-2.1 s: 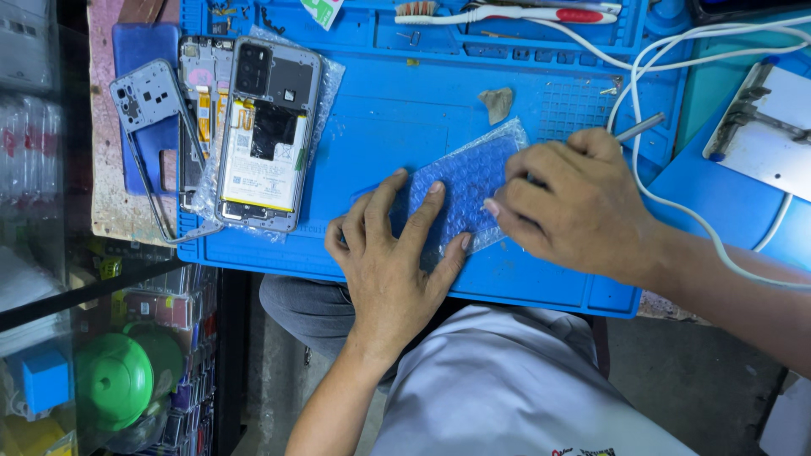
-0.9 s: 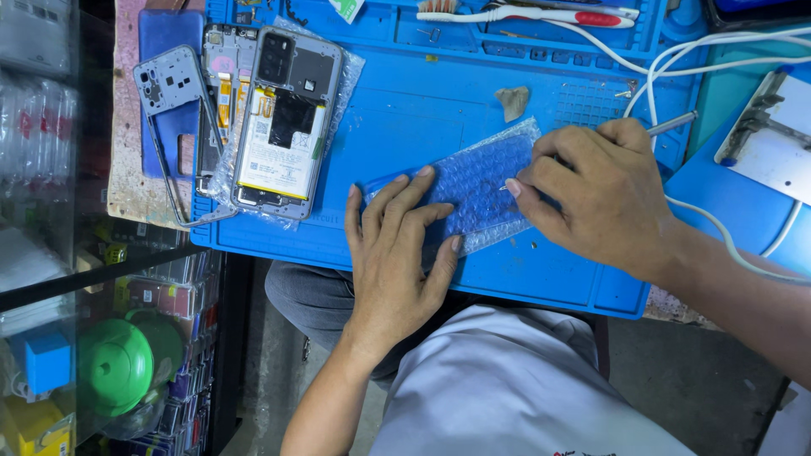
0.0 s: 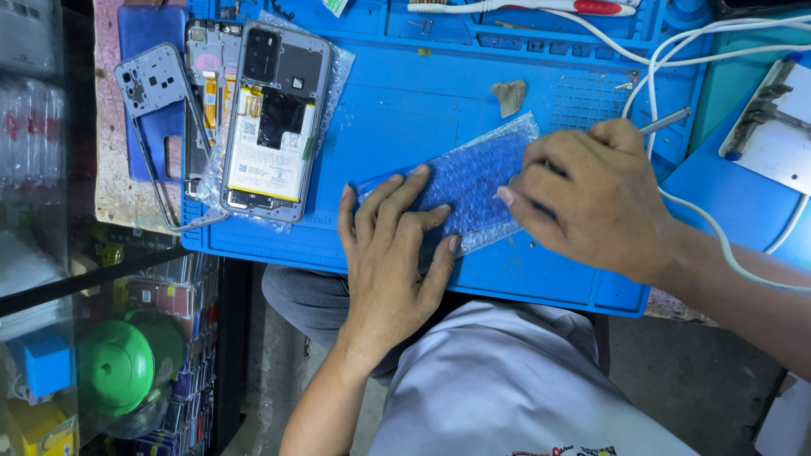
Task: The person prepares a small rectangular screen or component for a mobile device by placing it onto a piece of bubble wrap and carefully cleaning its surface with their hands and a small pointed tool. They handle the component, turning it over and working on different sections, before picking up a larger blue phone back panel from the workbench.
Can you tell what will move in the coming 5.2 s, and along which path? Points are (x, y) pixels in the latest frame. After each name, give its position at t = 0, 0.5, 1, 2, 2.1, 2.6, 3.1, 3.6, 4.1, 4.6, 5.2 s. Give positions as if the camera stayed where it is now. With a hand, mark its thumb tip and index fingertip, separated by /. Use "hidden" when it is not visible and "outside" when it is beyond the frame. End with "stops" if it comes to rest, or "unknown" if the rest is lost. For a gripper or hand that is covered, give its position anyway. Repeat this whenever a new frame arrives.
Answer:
translucent blue phone back panel: (447, 189) (448, 190) (447, 190) (467, 191) (463, 183) (455, 180) (467, 171) (478, 171) (455, 214) (464, 188) (462, 190)
clear bubble wrap sleeve: (456, 187) (456, 188) (456, 189) (472, 194) (471, 188) (458, 185) (465, 171) (475, 170) (454, 219) (462, 179) (465, 178)
slim pointed metal tool: (653, 127) (645, 137) (653, 126) hidden hidden hidden hidden hidden hidden (695, 100) (668, 112)
left hand: (454, 243)/(441, 215) (454, 242)/(441, 215) (454, 242)/(441, 216) (460, 242)/(447, 205) (460, 238)/(442, 192) (475, 233)/(482, 181) (502, 226)/(486, 174) (507, 233)/(513, 204) (497, 258)/(487, 224) (502, 241)/(495, 220) (495, 247)/(493, 220)
right hand: (503, 204)/(524, 200) (502, 205)/(525, 203) (505, 199)/(525, 195) (512, 211)/(491, 164) (524, 227)/(497, 186) (562, 140)/(541, 116) (542, 92)/(534, 75) (543, 101)/(544, 89) (528, 174)/(528, 152) (526, 198)/(531, 182) (517, 206)/(522, 193)

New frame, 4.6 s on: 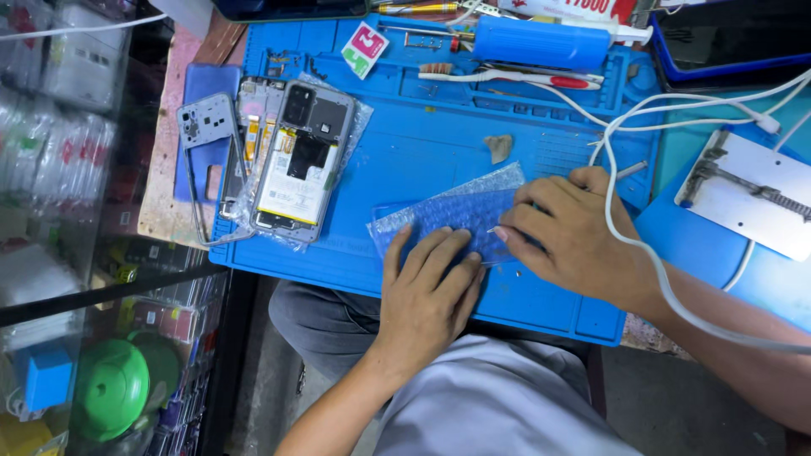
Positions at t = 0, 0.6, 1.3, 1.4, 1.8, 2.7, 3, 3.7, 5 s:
slim pointed metal tool: (627, 171) (613, 179) (612, 174) (611, 174) (611, 180) (609, 181) (610, 181) (609, 185) (630, 171)
left hand: (483, 275)/(477, 256) (478, 281)/(477, 257) (479, 278)/(479, 256) (479, 278)/(479, 257) (478, 278)/(478, 257) (475, 281)/(476, 258) (476, 280)/(476, 258) (473, 281)/(474, 257) (470, 287)/(485, 265)
right hand: (504, 240)/(508, 227) (498, 248)/(502, 237) (497, 244)/(508, 241) (496, 245)/(509, 241) (494, 246)/(502, 240) (493, 248)/(502, 244) (492, 249)/(501, 243) (491, 247)/(499, 242) (506, 228)/(520, 221)

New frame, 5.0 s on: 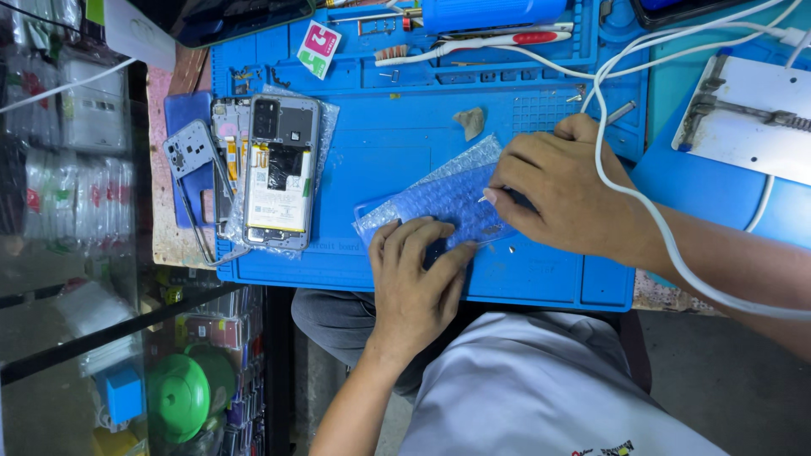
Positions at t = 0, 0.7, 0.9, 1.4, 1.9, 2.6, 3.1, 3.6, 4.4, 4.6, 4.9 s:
translucent blue phone back panel: (436, 213) (434, 209) (434, 208) (433, 208) (437, 210) (426, 218) (375, 175) (434, 224) stops
clear bubble wrap sleeve: (437, 204) (436, 198) (436, 197) (436, 196) (440, 202) (423, 219) (427, 228) (414, 198) stops
slim pointed metal tool: (615, 115) (602, 127) (603, 129) (612, 120) (622, 114) (556, 132) (551, 142) (595, 125) (594, 132) (596, 129) (590, 135)
left hand: (462, 266)/(471, 242) (463, 260)/(461, 244) (463, 261)/(461, 244) (464, 256)/(457, 225) (448, 262)/(428, 203) (426, 248)/(368, 206) (387, 224)/(296, 185) (479, 278)/(430, 221) (477, 280)/(451, 231) stops
right hand: (489, 201)/(503, 190) (483, 219)/(497, 212) (484, 218)/(496, 210) (489, 199)/(491, 184) (495, 185)/(500, 172) (520, 136)/(527, 143) (512, 148)/(527, 149) (476, 193)/(481, 186) (475, 212)/(483, 207) stops

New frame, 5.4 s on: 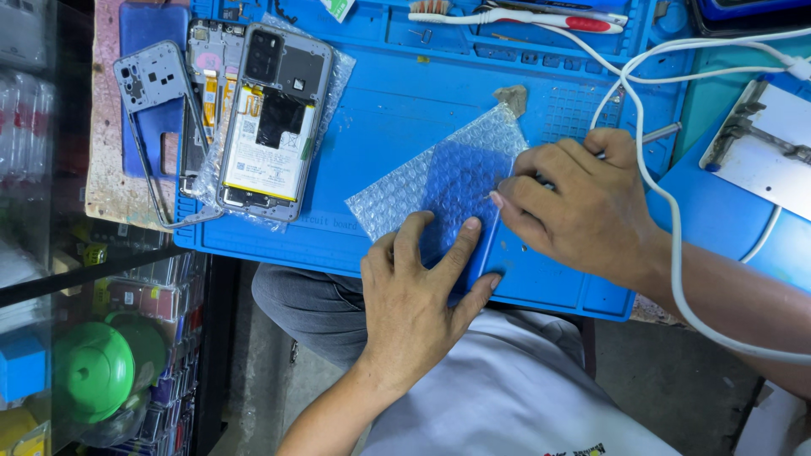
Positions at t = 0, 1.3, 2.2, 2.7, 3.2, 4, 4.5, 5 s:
translucent blue phone back panel: (460, 217) (457, 216) (464, 216) (458, 216) (448, 202) stops
clear bubble wrap sleeve: (440, 182) (437, 183) (469, 213) (462, 217) stops
slim pointed metal tool: (651, 136) (642, 138) (675, 121) (648, 123) (635, 134) (627, 140) (622, 147) (630, 145)
left hand: (496, 281)/(474, 226) (492, 280)/(474, 225) (463, 260)/(441, 162) (454, 263)/(449, 182) (451, 248)/(443, 187) stops
right hand: (497, 204)/(510, 199) (494, 209)/(506, 202) (510, 199)/(521, 185) (499, 208)/(507, 196) (492, 226)/(499, 214) (489, 234)/(493, 220) stops

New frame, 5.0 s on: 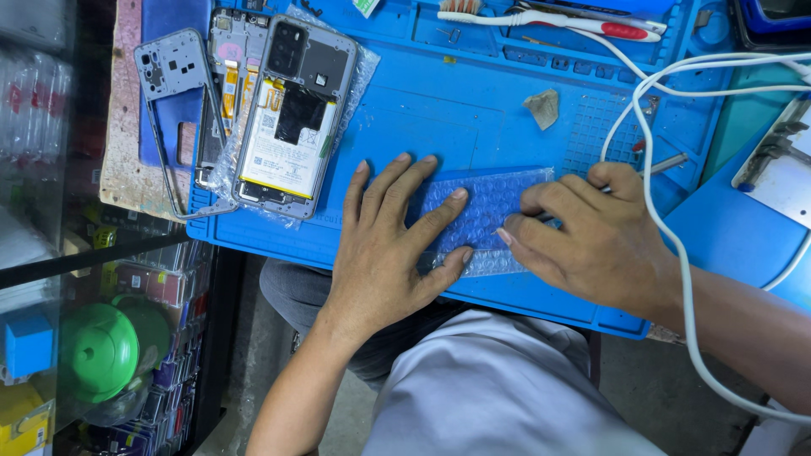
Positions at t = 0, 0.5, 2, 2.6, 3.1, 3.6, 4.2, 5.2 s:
translucent blue phone back panel: (468, 212) (467, 212) (468, 211) (468, 212) (468, 213) (466, 209) (469, 211) (445, 206)
slim pointed metal tool: (659, 166) (655, 170) (654, 169) (689, 158) (689, 156) (627, 164) (684, 140) (691, 151)
left hand: (468, 258)/(463, 198) (467, 258)/(462, 198) (461, 256)/(466, 197) (460, 257)/(465, 198) (462, 258)/(465, 197) (458, 256)/(461, 194) (458, 255)/(472, 203) (483, 243)/(467, 173)
right hand: (508, 248)/(512, 234) (509, 248)/(512, 234) (506, 245)/(515, 234) (518, 229)/(534, 221) (513, 226)/(531, 220) (519, 271)/(490, 245) (541, 226)/(538, 211) (526, 223)/(538, 214)

